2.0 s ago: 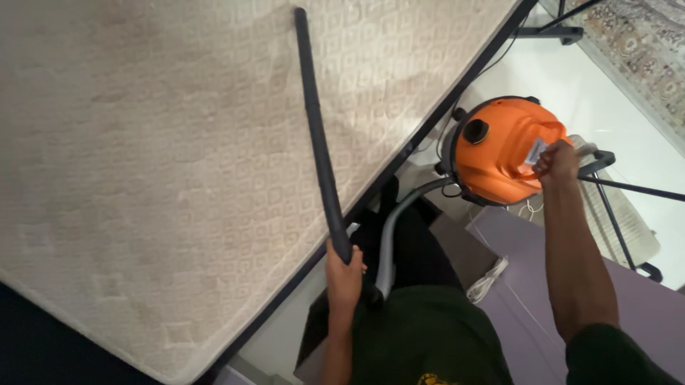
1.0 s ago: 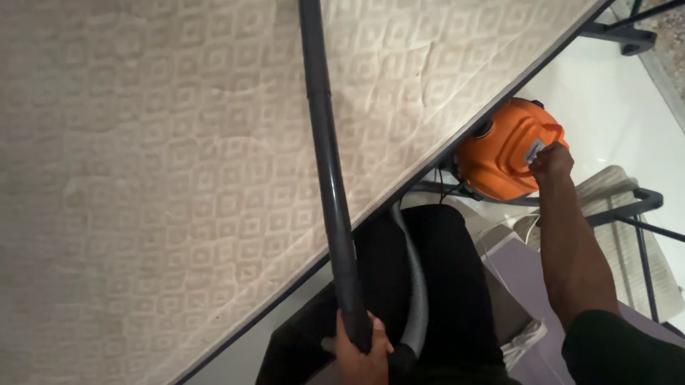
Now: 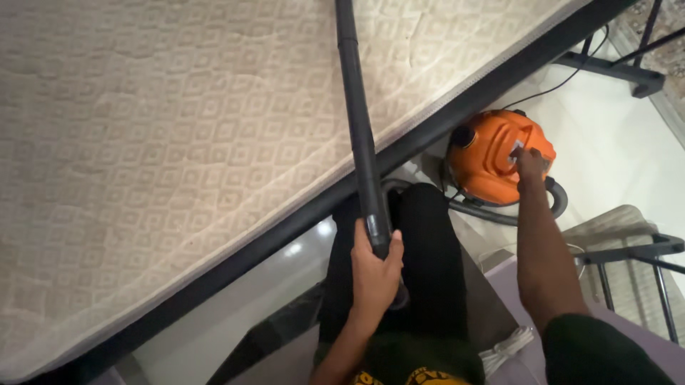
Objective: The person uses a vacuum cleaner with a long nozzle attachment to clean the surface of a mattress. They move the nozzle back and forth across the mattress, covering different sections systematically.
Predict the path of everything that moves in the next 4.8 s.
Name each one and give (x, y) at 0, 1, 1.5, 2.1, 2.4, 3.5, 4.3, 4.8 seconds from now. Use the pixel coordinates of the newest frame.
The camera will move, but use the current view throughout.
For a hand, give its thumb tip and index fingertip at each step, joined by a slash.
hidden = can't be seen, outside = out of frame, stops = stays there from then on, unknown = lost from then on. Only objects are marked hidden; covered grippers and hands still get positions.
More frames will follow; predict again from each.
black vacuum wand with grey hose: (359, 120) (371, 169) (230, 248) (135, 249) (89, 232) outside outside outside
orange vacuum cleaner canister: (498, 157) (537, 156) stops
left hand: (401, 233)/(390, 229) (418, 347)/(402, 304) (389, 359)/(374, 322) (313, 337)/(298, 310) (282, 307)/(272, 291) (261, 111)/(261, 109) (259, 27)/(257, 27) (256, 1)/(258, 5)
right hand: (523, 145)/(528, 142) (376, 283)/(377, 270) (292, 345)/(297, 331) (209, 366)/(194, 320) (164, 331)/(152, 300) (89, 94)/(86, 78) outside outside

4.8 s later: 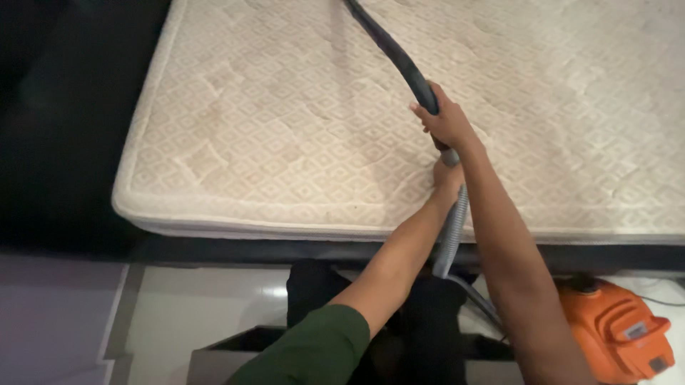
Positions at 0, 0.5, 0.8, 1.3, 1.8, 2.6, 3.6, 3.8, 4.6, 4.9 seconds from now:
black vacuum wand with grey hose: (402, 62) (365, 103) (354, 126) (427, 180) (445, 238) (428, 296) (495, 302) (495, 305) (388, 301) (450, 278)
left hand: (472, 154)/(462, 153) (425, 220)/(424, 226) (405, 251)/(402, 255) (465, 336)/(461, 335) outside outside outside outside outside outside
right hand: (412, 106)/(425, 82) (376, 173)/(380, 171) (360, 202)/(366, 190) (417, 264)/(437, 200) (432, 346)/(435, 308) outside outside outside outside outside

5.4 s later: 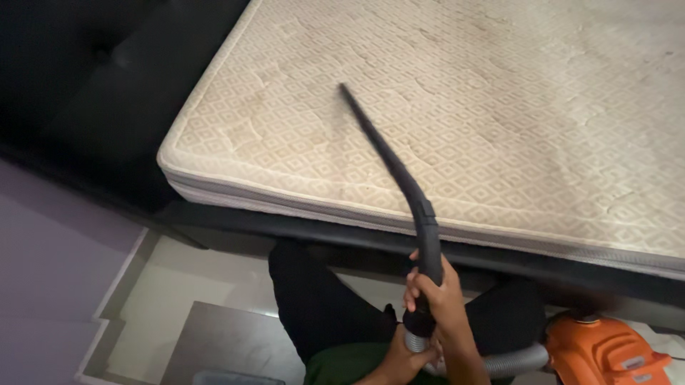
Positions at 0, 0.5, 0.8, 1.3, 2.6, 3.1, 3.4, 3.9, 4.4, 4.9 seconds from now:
black vacuum wand with grey hose: (410, 190) (374, 197) (415, 192) (348, 207) (311, 221) (338, 199) (321, 211) (352, 180) (413, 116) (416, 144)
left hand: (439, 348)/(436, 331) (430, 344)/(422, 323) (428, 340)/(424, 321) (426, 346)/(415, 315) (418, 342)/(409, 318) (407, 336)/(397, 314) (412, 336)/(397, 311) (421, 318)/(415, 312) (428, 266)/(423, 273) (407, 288)/(404, 293)
right hand: (412, 278)/(412, 257) (391, 282)/(388, 261) (399, 272)/(401, 253) (376, 287)/(372, 269) (353, 297)/(347, 277) (351, 283)/(352, 267) (350, 289)/(348, 272) (378, 250)/(373, 237) (404, 176)/(406, 161) (393, 217)/(399, 182)

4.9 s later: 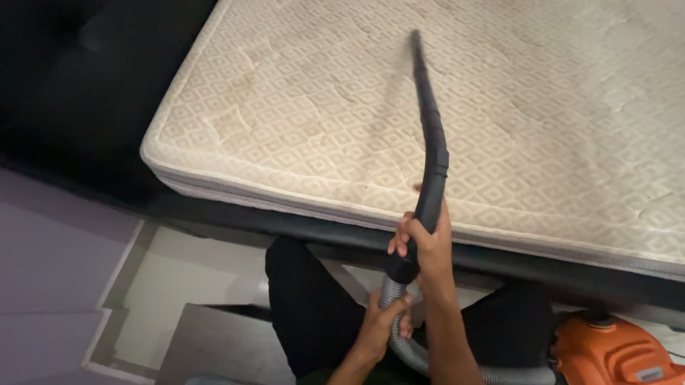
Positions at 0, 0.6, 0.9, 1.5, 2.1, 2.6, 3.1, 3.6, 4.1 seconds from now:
black vacuum wand with grey hose: (436, 148) (389, 158) (334, 178) (325, 192) (322, 197) (355, 178) (352, 174) (339, 178) (370, 171)
left hand: (410, 299)/(406, 303) (409, 308)/(406, 315) (407, 313)/(407, 323) (400, 324)/(400, 334) (400, 329)/(400, 340) (403, 326)/(404, 339) (400, 321)/(398, 331) (398, 328)/(395, 335) (407, 325)/(403, 333)
right hand: (402, 226)/(412, 188) (377, 239)/(376, 211) (359, 263)/(348, 231) (344, 281)/(335, 245) (343, 286)/(332, 251) (356, 272)/(350, 237) (356, 261)/(350, 232) (360, 262)/(352, 237) (378, 260)/(374, 234)

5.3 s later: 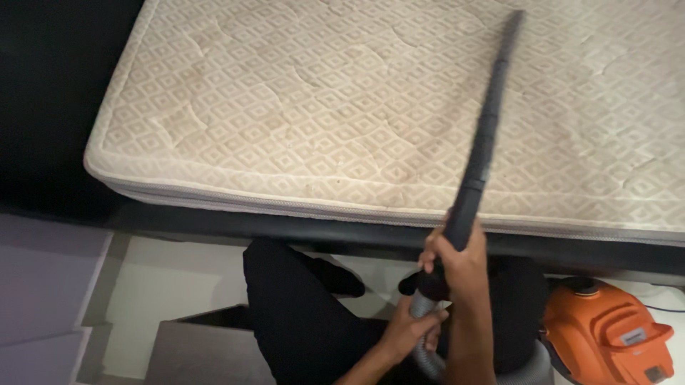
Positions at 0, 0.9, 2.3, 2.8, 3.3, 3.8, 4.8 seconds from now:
black vacuum wand with grey hose: (482, 150) (485, 138) (535, 149) (553, 149) (505, 130) (464, 128) (377, 162)
left hand: (445, 314)/(439, 320) (482, 322)/(473, 329) (500, 326)/(495, 329) (498, 315)/(492, 321) (482, 295)/(475, 308) (455, 292)/(455, 303) (427, 323)/(426, 322)
right hand: (436, 239)/(445, 220) (486, 240)/(483, 217) (513, 240)/(516, 220) (507, 233)/(517, 214) (473, 220)/(478, 198) (440, 222)/(441, 198) (390, 258)/(383, 235)

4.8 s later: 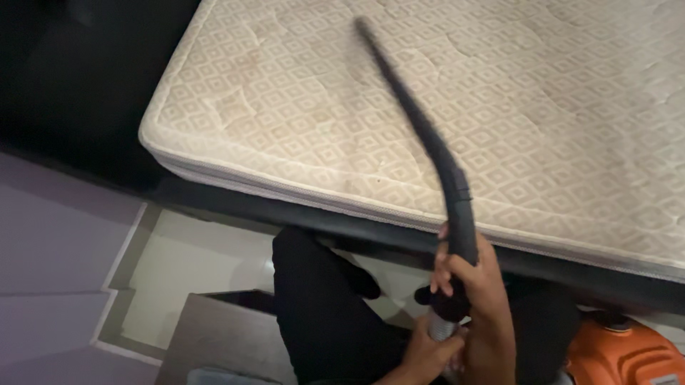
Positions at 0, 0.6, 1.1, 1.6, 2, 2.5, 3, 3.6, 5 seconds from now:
black vacuum wand with grey hose: (443, 160) (415, 162) (375, 182) (361, 187) (385, 168) (385, 164) (312, 203) (306, 214) (345, 195)
left hand: (462, 332)/(461, 331) (461, 330)/(447, 314) (469, 330)/(453, 301) (475, 326)/(455, 303) (473, 319)/(453, 297) (482, 317)/(468, 286) (338, 257)/(332, 231) (338, 241)/(320, 218) (378, 231)/(348, 195)
right hand: (444, 259)/(439, 235) (430, 258)/(424, 235) (422, 270)/(411, 249) (426, 278)/(412, 256) (426, 274)/(412, 247) (446, 295)/(439, 246) (385, 330)/(387, 282) (360, 365)/(355, 325) (359, 344)/(362, 334)

